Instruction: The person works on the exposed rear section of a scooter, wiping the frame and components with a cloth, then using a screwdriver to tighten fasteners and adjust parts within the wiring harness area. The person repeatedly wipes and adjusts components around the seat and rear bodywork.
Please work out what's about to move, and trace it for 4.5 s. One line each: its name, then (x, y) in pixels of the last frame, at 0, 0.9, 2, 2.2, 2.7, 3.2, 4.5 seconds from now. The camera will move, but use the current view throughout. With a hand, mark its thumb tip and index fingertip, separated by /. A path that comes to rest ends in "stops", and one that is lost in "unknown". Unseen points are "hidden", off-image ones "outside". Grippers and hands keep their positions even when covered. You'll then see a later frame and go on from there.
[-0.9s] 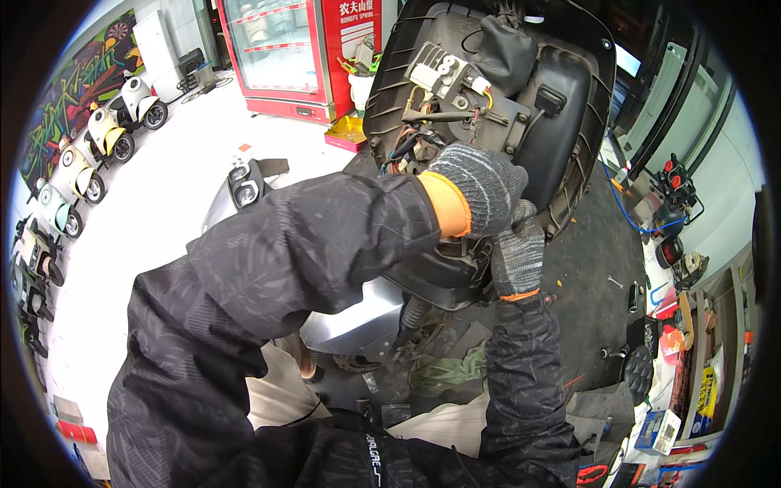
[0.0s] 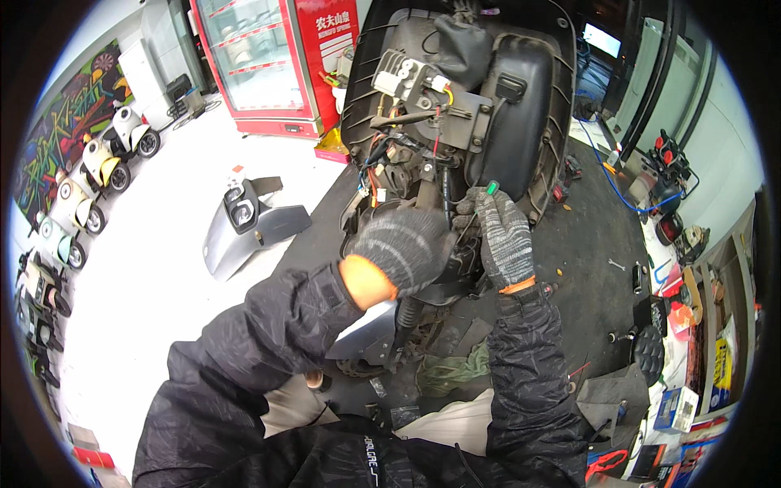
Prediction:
green-handled screwdriver: (484, 199) (528, 191) (477, 255) (479, 255) (546, 265) (511, 276) hidden
small black plastic cover: (465, 253) (463, 255) (462, 253) (464, 252) (501, 249) (478, 252) hidden
left hand: (455, 229)/(441, 227) (456, 244)/(450, 238) (454, 248)/(450, 238) (459, 233)/(453, 232) (373, 274)/(390, 281) (360, 317)/(366, 330) (371, 322)/(388, 325)
right hand: (481, 200)/(472, 195) (537, 191)/(548, 160) (454, 258)/(463, 238) (465, 252)/(472, 240) (523, 253)/(527, 248) (486, 268)/(496, 262) (471, 307)/(477, 299)

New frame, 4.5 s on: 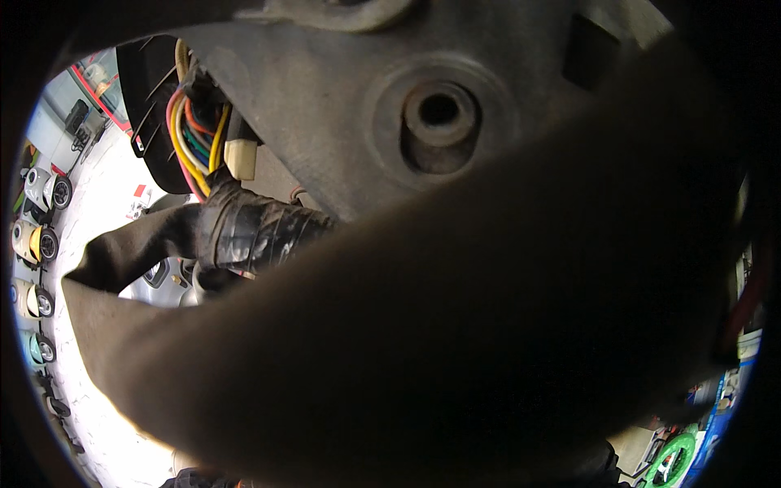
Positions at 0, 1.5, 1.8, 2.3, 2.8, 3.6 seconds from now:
small black plastic cover: hidden (486, 339) (490, 333) (500, 322) (506, 319) (502, 315)
left hand: (361, 481)/(383, 466) outside/(387, 479) outside outside/(389, 483) outside/(387, 484) outside/(383, 479)
right hand: (493, 404)/(497, 384) (489, 382)/(508, 339) (501, 382)/(513, 329) (520, 354)/(516, 292) (531, 346)/(516, 288) (520, 331)/(517, 285)

